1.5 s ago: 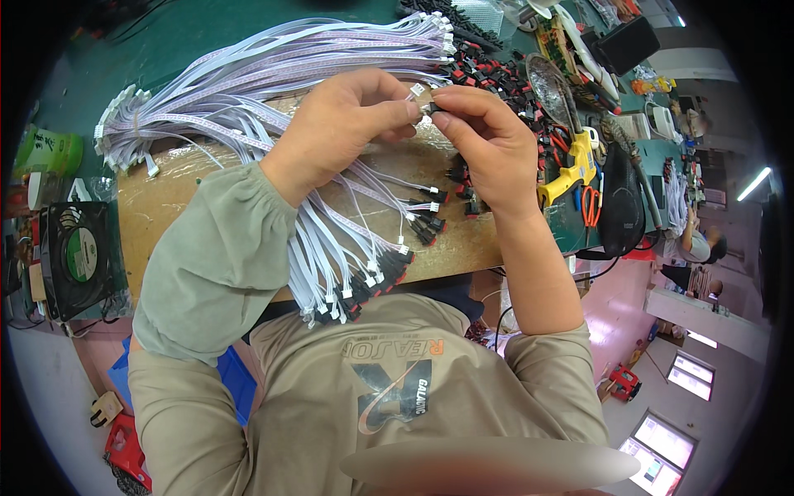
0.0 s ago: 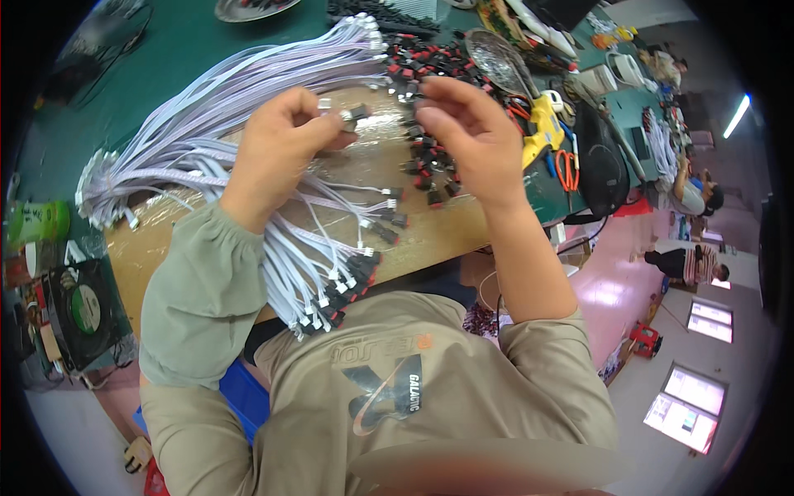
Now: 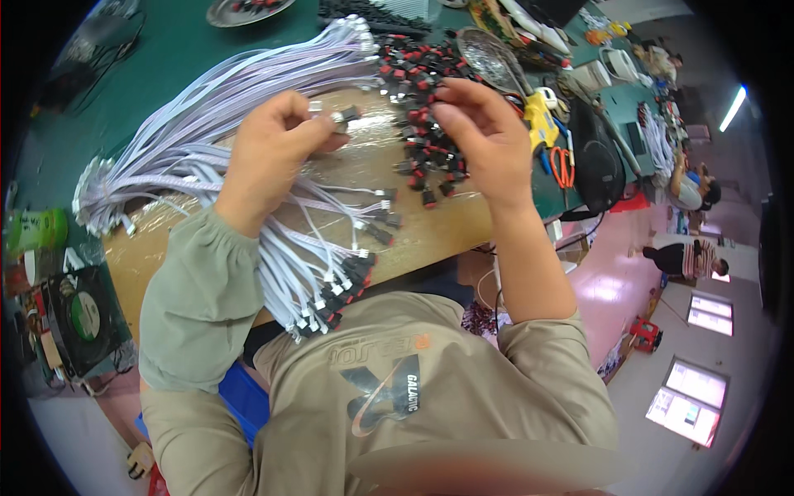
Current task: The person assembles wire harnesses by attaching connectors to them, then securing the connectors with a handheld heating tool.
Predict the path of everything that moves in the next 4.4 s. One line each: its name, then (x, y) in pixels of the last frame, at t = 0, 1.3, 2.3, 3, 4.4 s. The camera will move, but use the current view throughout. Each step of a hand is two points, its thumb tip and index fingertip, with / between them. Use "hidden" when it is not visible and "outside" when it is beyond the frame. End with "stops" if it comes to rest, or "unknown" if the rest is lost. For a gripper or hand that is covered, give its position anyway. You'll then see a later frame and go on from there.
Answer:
yellow soldering gun: (540, 119) (514, 122) (469, 181) (476, 187) (464, 188)
black and red rocker switch: (350, 114) (325, 104) (339, 98) stops
white ribbon cable with connectors: (318, 109) hidden (311, 95) (310, 93) (307, 90)
left hand: (328, 117)/(319, 124) (311, 106)/(304, 119) (328, 105)/(312, 117) (327, 103)/(315, 114) (324, 97)/(314, 111)
right hand: (445, 111)/(450, 87) (477, 175)/(467, 133) (448, 235)/(445, 183) (450, 236)/(448, 185) (443, 229)/(445, 198)

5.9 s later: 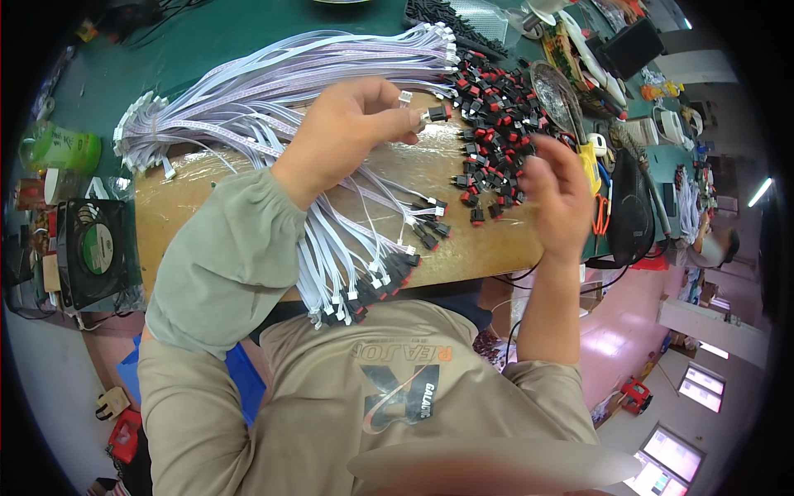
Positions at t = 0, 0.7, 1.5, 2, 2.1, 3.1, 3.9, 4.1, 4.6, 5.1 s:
black and red rocker switch: (438, 113) (451, 124) (448, 130) (445, 131) (443, 131) (450, 129) (456, 132) (456, 138) (440, 197) (440, 197)
white ribbon cable with connectors: (404, 99) (419, 118) (420, 123) (423, 127) (422, 127) (427, 127) (424, 120) (419, 127) (405, 190) (405, 190)
left hand: (417, 119)/(404, 120) (415, 137)/(406, 129) (422, 143)/(424, 129) (419, 144)/(417, 131) (417, 139)/(415, 128) (418, 140)/(419, 130) (427, 162)/(428, 121) (426, 136)/(423, 92) (416, 163)/(411, 155) (408, 111)/(408, 87)
right hand: (535, 161)/(538, 145) (460, 129)/(456, 114) (455, 142)/(453, 122) (453, 142)/(450, 122) (452, 141)/(449, 123) (461, 127)/(454, 120) (463, 144)/(459, 122) (464, 151)/(463, 128) (454, 102)/(449, 87) (451, 99)/(448, 91)

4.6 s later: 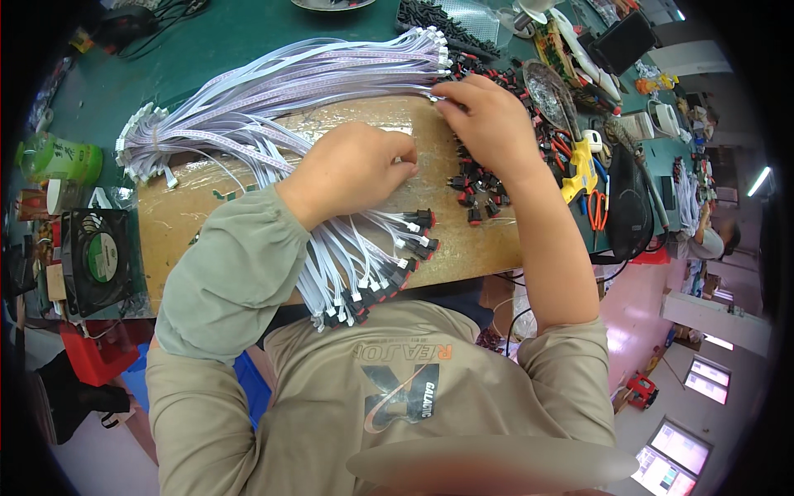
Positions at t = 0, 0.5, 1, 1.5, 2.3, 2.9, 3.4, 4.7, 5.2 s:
white ribbon cable with connectors: (424, 93) (418, 94) (430, 125) (413, 105) (408, 117) (411, 104) (406, 99) (396, 89) (397, 88)
left hand: (411, 165)/(406, 158) (401, 115)/(400, 91) (416, 132)/(412, 119) (413, 131)/(411, 133) (407, 122)/(404, 120) (409, 127)/(406, 121) (408, 118)/(406, 111) (398, 103)/(397, 99) (397, 104)/(397, 99)
right hand: (447, 104)/(441, 89) (443, 101)/(440, 94) (460, 121)/(456, 114) (434, 99)/(430, 86) (428, 126)/(431, 126) (468, 34)/(471, 25) (480, 29)/(475, 20) (434, 77)/(428, 62) (431, 80)/(426, 64)

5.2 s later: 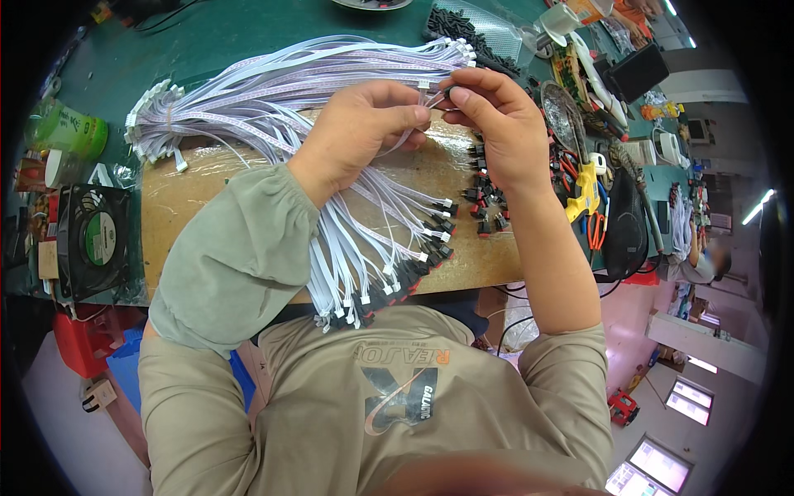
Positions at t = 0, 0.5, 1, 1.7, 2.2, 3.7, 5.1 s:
white ribbon cable with connectors: (424, 97) (424, 97) (425, 97) (424, 97) (433, 101) (425, 109) (405, 115)
black and red rocker switch: hidden hidden hidden hidden hidden (462, 130) (438, 124)
small black heat-shrink sleeves: (447, 93) (444, 94) (444, 94) (444, 96) (433, 113) hidden (427, 134)
left hand: (423, 112)/(422, 107) (425, 114)/(421, 107) (426, 116)/(421, 110) (425, 114)/(421, 108) (426, 121)/(423, 107) (433, 122)/(430, 124) (426, 122)/(424, 127)
right hand: (460, 93)/(455, 76) (457, 92)/(452, 76) (458, 92)/(453, 76) (458, 92)/(453, 76) (452, 108)/(449, 87) (478, 126)/(458, 119) (451, 117)/(440, 111)

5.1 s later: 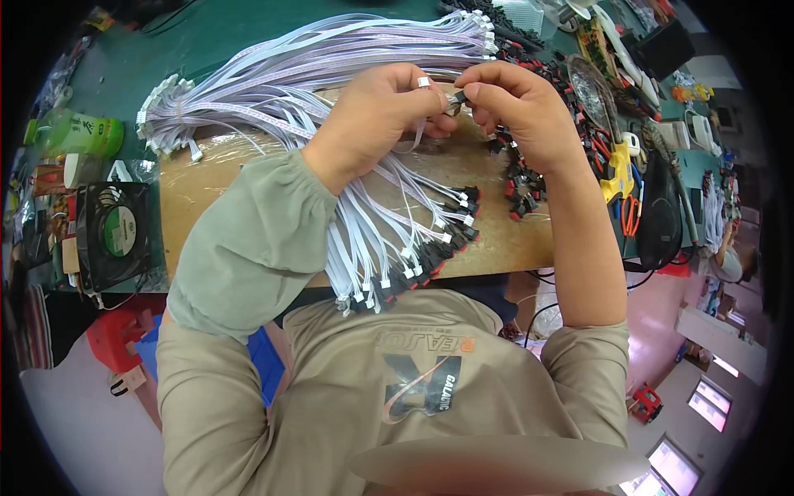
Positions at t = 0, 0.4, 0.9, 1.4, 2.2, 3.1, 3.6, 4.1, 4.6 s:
yellow soldering gun: (620, 167) (620, 167) (620, 170) (630, 165) (612, 156) (604, 180) (626, 144) (567, 194) (563, 189)
white ribbon cable with connectors: (423, 89) (417, 85) (415, 111) (415, 103) (427, 93) (434, 89) (415, 105) (417, 111) (420, 112)
black and red rocker switch: (459, 98) (456, 87) (453, 81) (451, 74) (471, 78) (476, 78) (448, 78) stops
left hand: (445, 96)/(444, 101) (442, 91)/(442, 95) (437, 88)/(437, 92) (435, 83)/(434, 88) (447, 88)/(440, 90) (449, 89)/(446, 93) (435, 80)/(434, 89) stops
right hand: (472, 90)/(461, 84) (497, 85)/(487, 77) (614, 195)/(603, 213) (626, 197)/(618, 190) (585, 187)/(580, 131) (565, 200)/(559, 148) (579, 171)/(574, 127) (539, 237)/(534, 185) (536, 229)/(535, 188)

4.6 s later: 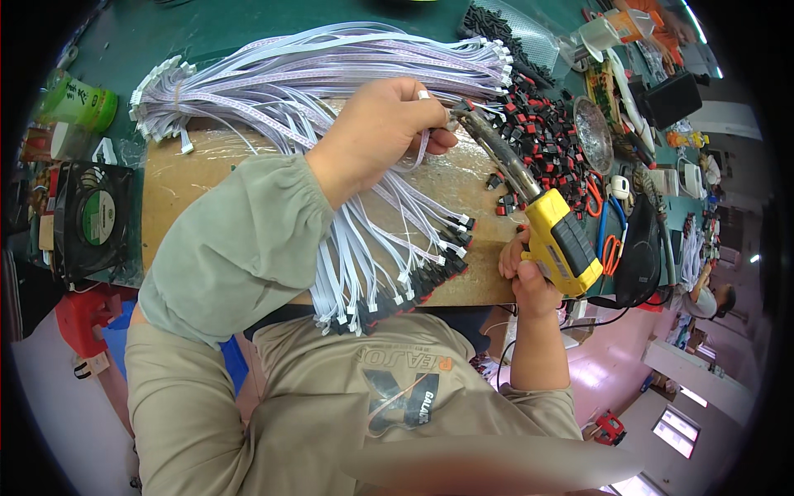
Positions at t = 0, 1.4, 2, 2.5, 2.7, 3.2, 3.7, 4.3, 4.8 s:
yellow soldering gun: (556, 233) (551, 237) (561, 247) (602, 245) (602, 248) (625, 207) (616, 203) (616, 210) (616, 210)
white ribbon cable with connectors: (424, 136) (425, 134) (425, 134) (424, 136) (424, 137) (419, 134) (452, 113) (457, 149) (463, 149)
black and red rocker switch: (462, 108) (462, 104) (462, 104) (465, 105) (464, 105) (464, 101) (492, 125) (500, 154) (503, 153)
left hand: (447, 110)/(443, 117) (447, 107)/(446, 115) (446, 108)/(443, 113) (447, 111)/(445, 115) (449, 112)/(445, 115) (441, 106)/(439, 115) (467, 133)/(464, 127) (471, 157)/(474, 146) (473, 162)/(471, 149)
right hand: (523, 267)/(525, 225) (511, 265)/(523, 224) (522, 274)/(529, 220) (569, 269)/(566, 218) (570, 274)/(567, 220) (628, 222)/(610, 214) (611, 220)/(599, 242) (529, 196)/(552, 171) (507, 166)/(507, 142)

